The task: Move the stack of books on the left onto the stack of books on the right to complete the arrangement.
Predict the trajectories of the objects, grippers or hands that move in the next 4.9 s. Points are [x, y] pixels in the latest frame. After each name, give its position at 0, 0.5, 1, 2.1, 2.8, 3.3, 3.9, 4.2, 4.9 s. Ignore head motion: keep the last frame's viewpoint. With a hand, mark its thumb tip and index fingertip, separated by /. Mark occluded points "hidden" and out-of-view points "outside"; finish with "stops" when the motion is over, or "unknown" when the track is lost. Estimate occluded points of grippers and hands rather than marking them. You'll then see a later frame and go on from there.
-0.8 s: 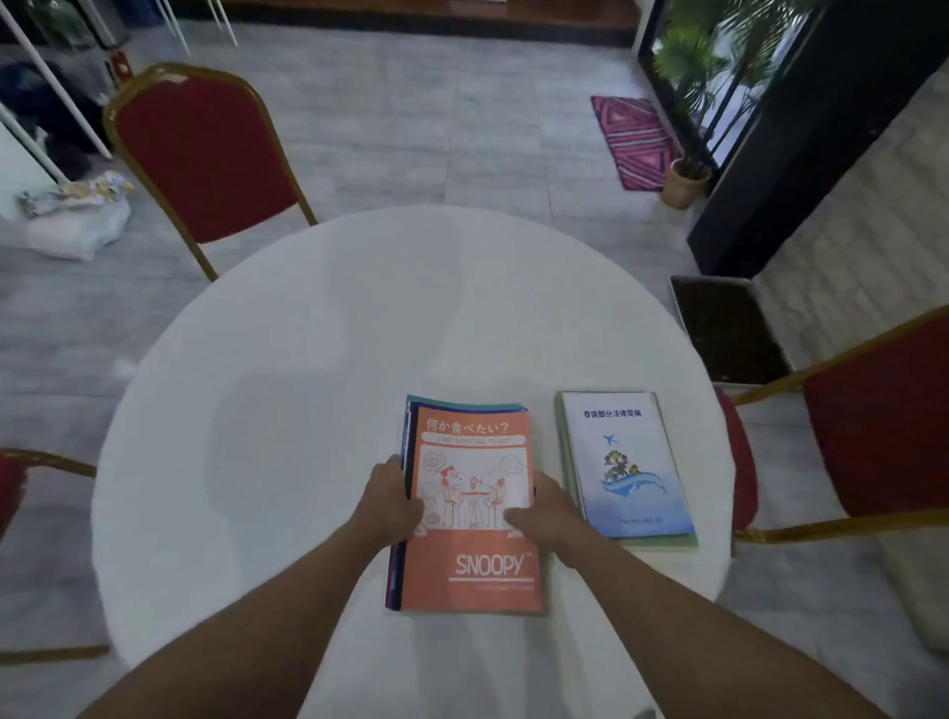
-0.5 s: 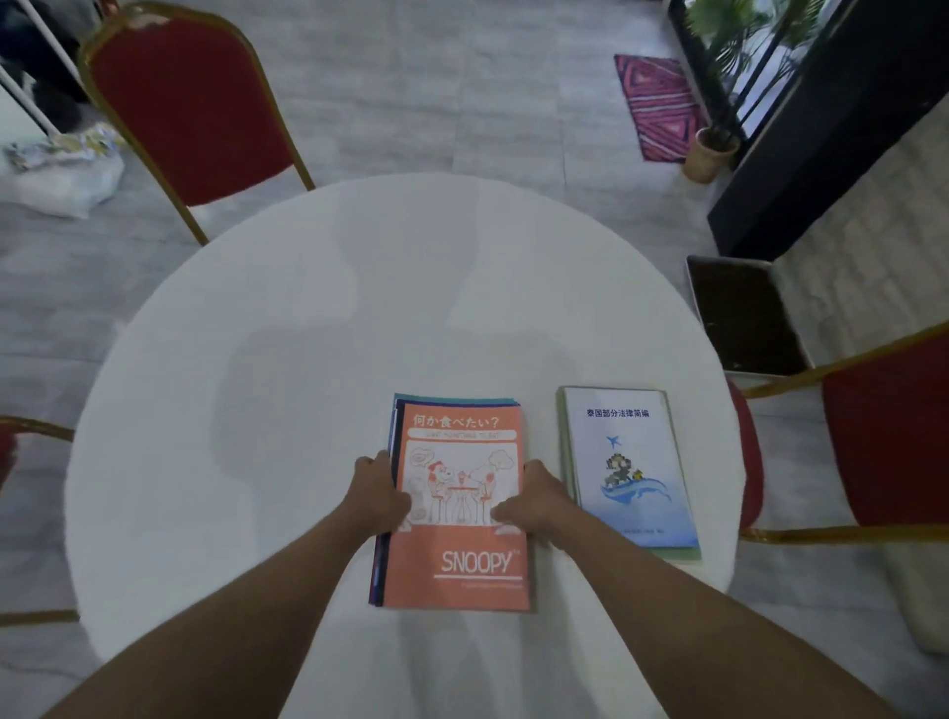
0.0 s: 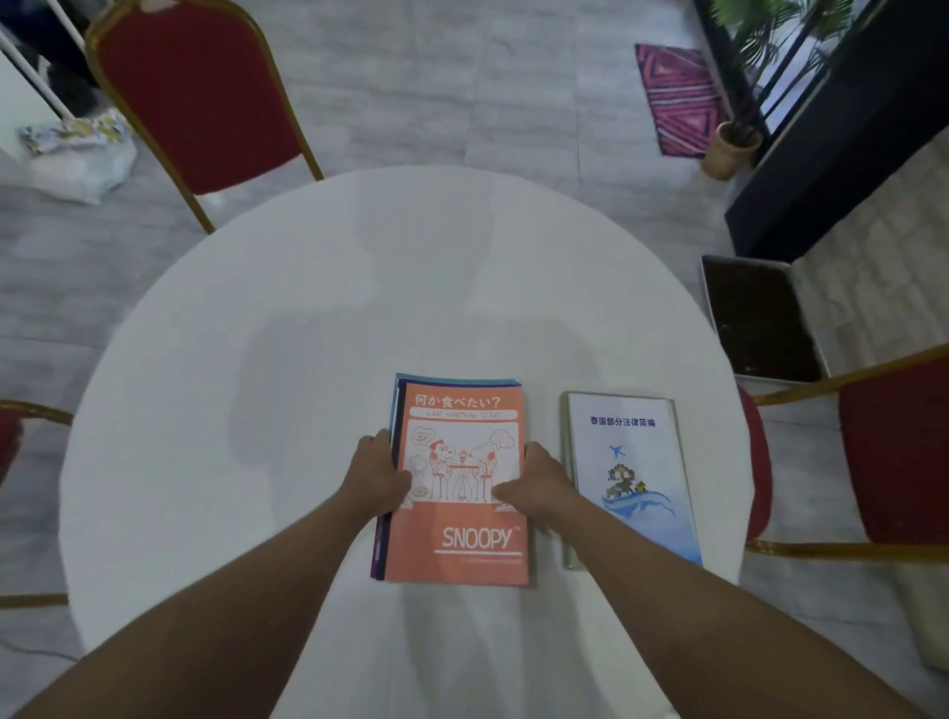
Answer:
book stack with orange Snoopy cover: [455, 479] [462, 442] [474, 439] stops
book stack with blue and white cover: [629, 477] [629, 477] [629, 477] [645, 461] [672, 425] [667, 425] [667, 432] [668, 429] [627, 491]
left hand: [414, 469]/[404, 452] [422, 434]/[412, 418] [472, 416]/[457, 373] [618, 424]/[596, 404] [611, 422]/[621, 369] [612, 423]/[623, 374] [611, 430]/[620, 385] [609, 427]/[620, 380] [591, 460]/[569, 453]
right hand: [493, 491]/[509, 463] [500, 456]/[512, 433] [547, 413]/[564, 391] [673, 455]/[697, 431] [700, 455]/[722, 404] [705, 462]/[715, 415] [704, 470]/[710, 423] [702, 466]/[705, 418] [664, 488]/[677, 491]

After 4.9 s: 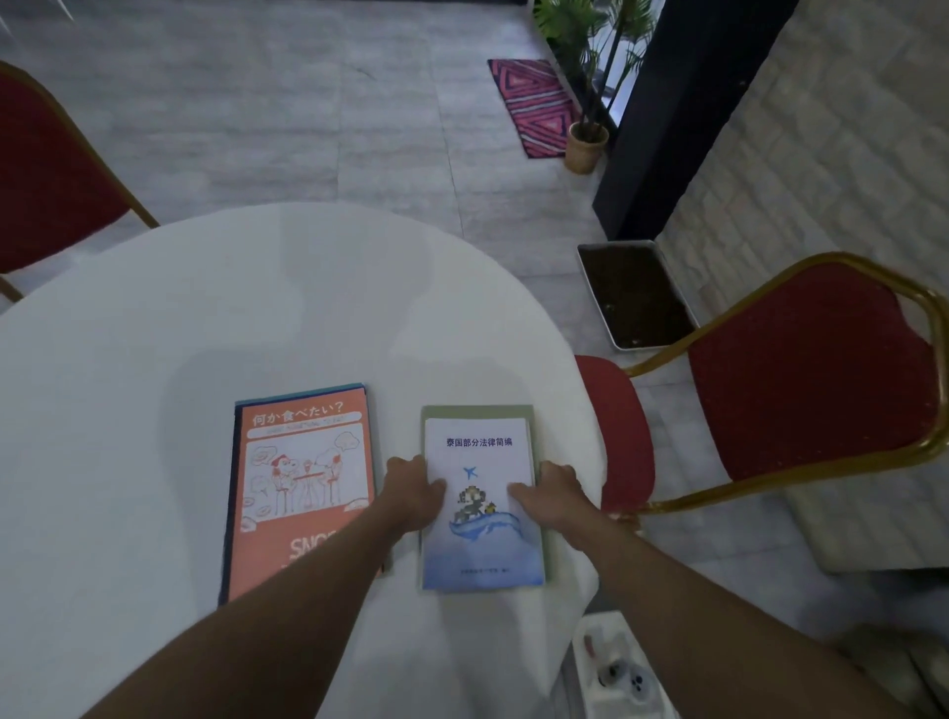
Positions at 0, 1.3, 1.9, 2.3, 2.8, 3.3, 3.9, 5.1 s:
book stack with orange Snoopy cover: [302, 488] [298, 476] [261, 399] stops
book stack with blue and white cover: [480, 497] [478, 492] [478, 492] [478, 492] [478, 492] [480, 496] [445, 477] [253, 400]
left hand: [439, 475]/[423, 471] [244, 501]/[225, 503] [210, 429]/[201, 432] [227, 431]/[200, 423] [335, 429]/[325, 425] [444, 481]/[418, 482] [405, 471]/[387, 473] [213, 396]/[207, 386]
right hand: [510, 485]/[531, 484] [331, 493]/[375, 452] [319, 412]/[316, 398] [313, 407]/[313, 392] [396, 404]/[416, 374] [494, 475]/[535, 472] [457, 454]/[499, 439] [279, 385]/[316, 368]

